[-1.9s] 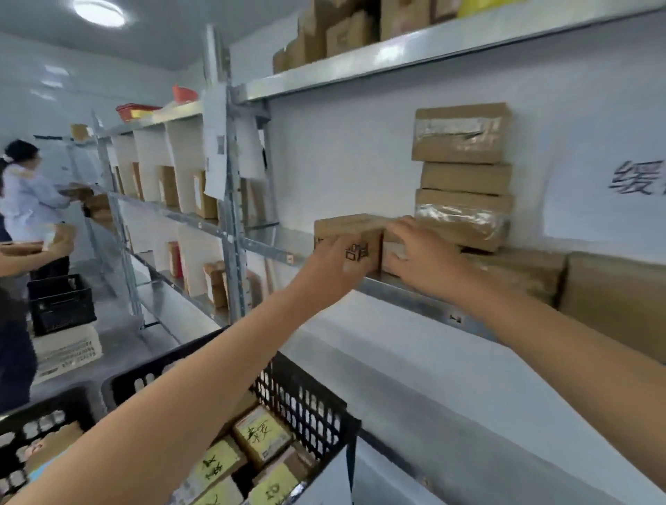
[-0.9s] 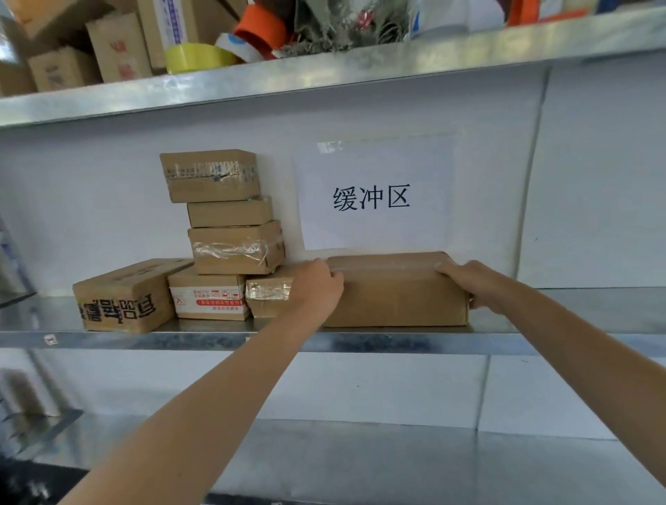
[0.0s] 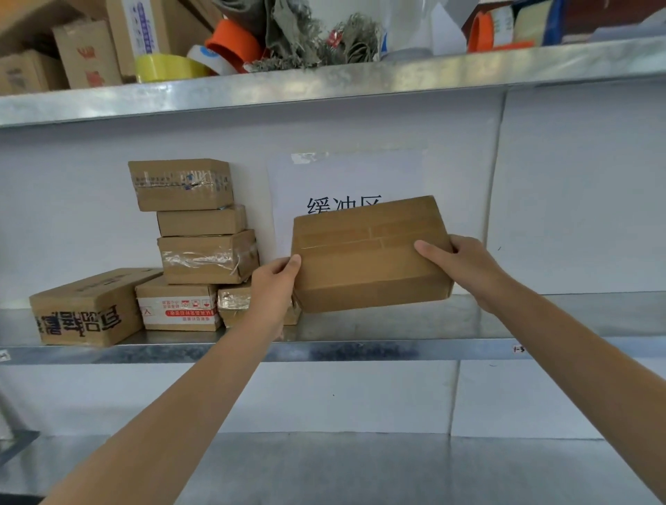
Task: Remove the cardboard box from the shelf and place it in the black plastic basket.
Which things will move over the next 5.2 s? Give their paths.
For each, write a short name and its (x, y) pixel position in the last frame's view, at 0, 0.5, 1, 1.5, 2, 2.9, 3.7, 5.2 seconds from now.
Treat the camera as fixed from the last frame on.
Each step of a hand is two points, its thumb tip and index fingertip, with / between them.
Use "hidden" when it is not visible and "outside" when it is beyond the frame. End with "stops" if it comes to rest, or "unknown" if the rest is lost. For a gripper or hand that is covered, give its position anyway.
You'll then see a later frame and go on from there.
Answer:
large cardboard box with red sticker and blue note: (369, 255) (375, 244) (376, 242) (385, 285) (376, 296) (178, 445) outside outside
left hand: (296, 255)/(304, 258) (295, 261)/(296, 235) (274, 245)/(288, 250) (288, 263)/(303, 268) (288, 298)/(288, 300) (88, 445)/(102, 447) outside outside
right hand: (418, 238)/(422, 242) (428, 249)/(450, 231) (469, 208)/(453, 230) (458, 265)/(452, 273) (444, 260)/(429, 277) (285, 416)/(308, 370) outside/(23, 458) outside

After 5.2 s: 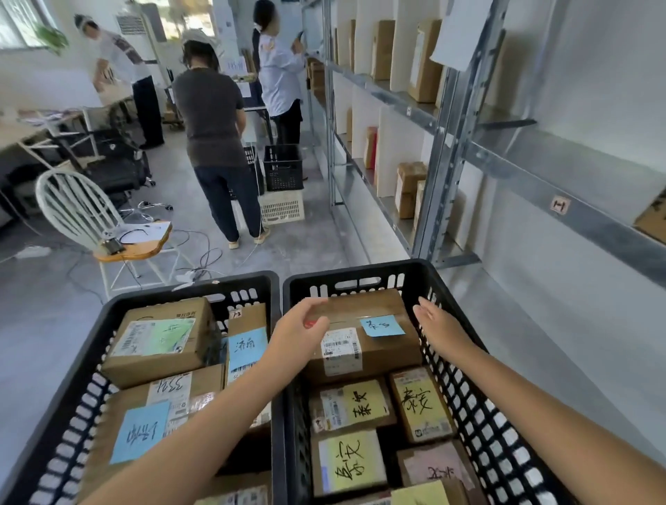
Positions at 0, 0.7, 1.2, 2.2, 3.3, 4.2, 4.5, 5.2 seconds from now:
small cardboard box with printed tape and blue note: hidden hidden hidden hidden (344, 443) (124, 482) (71, 497) (131, 478)
left hand: (325, 317)/(329, 297) (487, 355)/(495, 297) unknown
right hand: (415, 306)/(418, 296) (641, 349)/outside unknown

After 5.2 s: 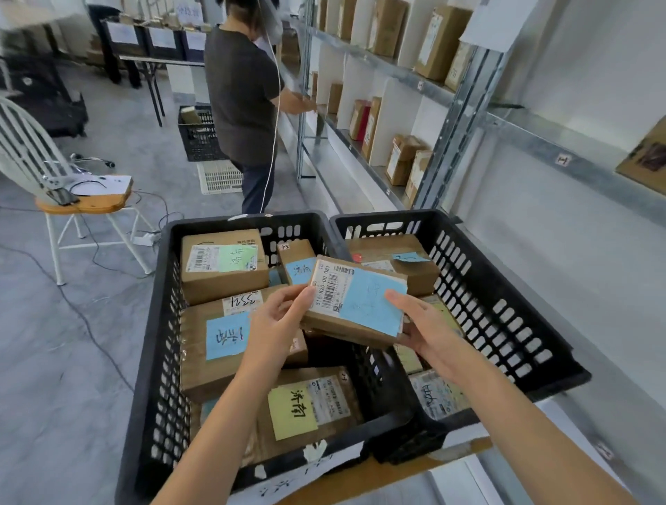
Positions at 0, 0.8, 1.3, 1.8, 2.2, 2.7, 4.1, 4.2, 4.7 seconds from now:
small cardboard box with printed tape and blue note: (354, 302) (410, 298) (393, 306) (400, 311) stops
thin cardboard box with green note: outside outside outside outside outside outside outside outside (551, 277)
left hand: (311, 289)/(314, 286) (395, 258)/(400, 248) (392, 260)/(394, 249) (446, 238)/(448, 222) (637, 222)/(645, 200) outside outside outside (484, 259)/(509, 248)
right hand: (385, 297)/(374, 296) (422, 291)/(423, 287) (398, 296)/(396, 299) (472, 251)/(470, 240) outside outside outside outside (609, 301)/(612, 307)

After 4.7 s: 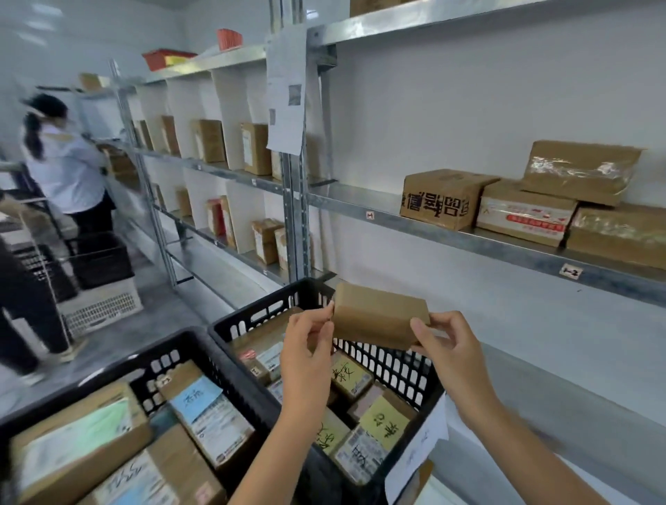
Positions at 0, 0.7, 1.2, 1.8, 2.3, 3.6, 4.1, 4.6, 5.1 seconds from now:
thin cardboard box with green note: (380, 315) (355, 329) (346, 337) (348, 352) (333, 375) hidden hidden hidden (335, 374)
clear-taped cardboard box with blue note: (580, 172) (580, 172) (580, 172) (580, 172) (580, 172) (580, 172) (584, 166) (560, 165) (481, 224)
left hand: (330, 324)/(339, 311) (312, 342)/(310, 361) (304, 343)/(300, 351) (298, 340)/(303, 326) (295, 340)/(300, 325) (524, 186)/(524, 161) (551, 182)/(541, 161) (486, 193)/(498, 189) (428, 223)/(429, 219)
right hand: (414, 320)/(420, 321) (387, 334)/(402, 329) (367, 324)/(364, 327) (356, 349)/(365, 359) (336, 368)/(347, 374) (608, 174)/(631, 155) (599, 175)/(603, 177) (631, 152)/(609, 179) (524, 228)/(519, 217)

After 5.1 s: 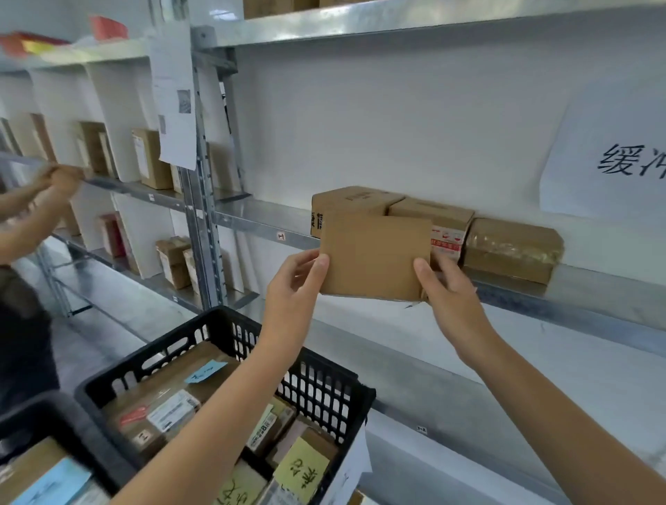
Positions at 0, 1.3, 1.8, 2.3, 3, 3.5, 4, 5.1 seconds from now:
clear-taped cardboard box with blue note: (375, 257) outside outside (214, 423) (240, 463) (237, 474) stops
left hand: (322, 256)/(324, 252) outside outside (161, 471)/(156, 465) (159, 461)/(147, 440) (170, 455)/(151, 436) (243, 352)/(229, 326) (490, 255)/(481, 234)
right hand: (419, 257)/(415, 244) (130, 427)/(142, 435) outside/(109, 501) (241, 416)/(237, 413) (252, 457)/(249, 438) (241, 464)/(248, 464) (276, 336)/(265, 318) (552, 248)/(542, 231)

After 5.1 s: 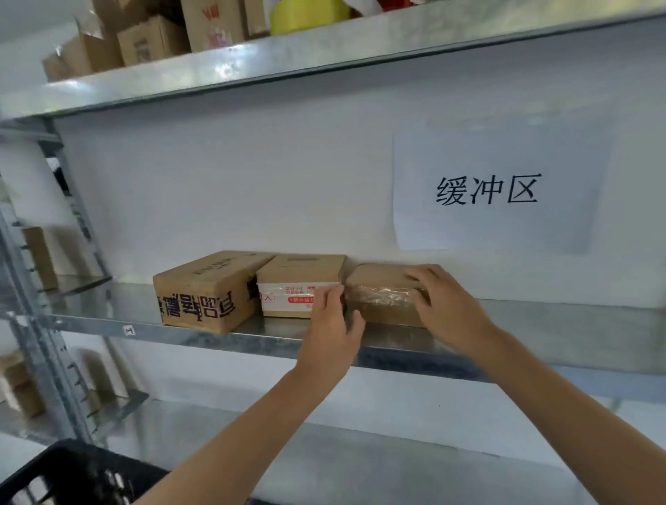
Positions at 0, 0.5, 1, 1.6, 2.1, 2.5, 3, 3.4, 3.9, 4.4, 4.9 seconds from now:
tape-wrapped cardboard box with green note: (387, 295) (401, 293) (361, 238) (232, 268) (131, 335) (20, 443) outside outside outside outside hidden
left hand: (358, 309)/(347, 286) (374, 287)/(373, 288) (315, 245)/(304, 232) (180, 304)/(181, 282) (26, 373)/(38, 408) outside outside outside outside outside (138, 350)/(127, 327)
right hand: (414, 289)/(405, 272) (422, 270)/(430, 283) (398, 231)/(401, 209) (271, 263)/(280, 239) (175, 330)/(191, 295) (85, 424)/(106, 390) (2, 503)/(13, 469) outside outside outside (177, 338)/(168, 325)

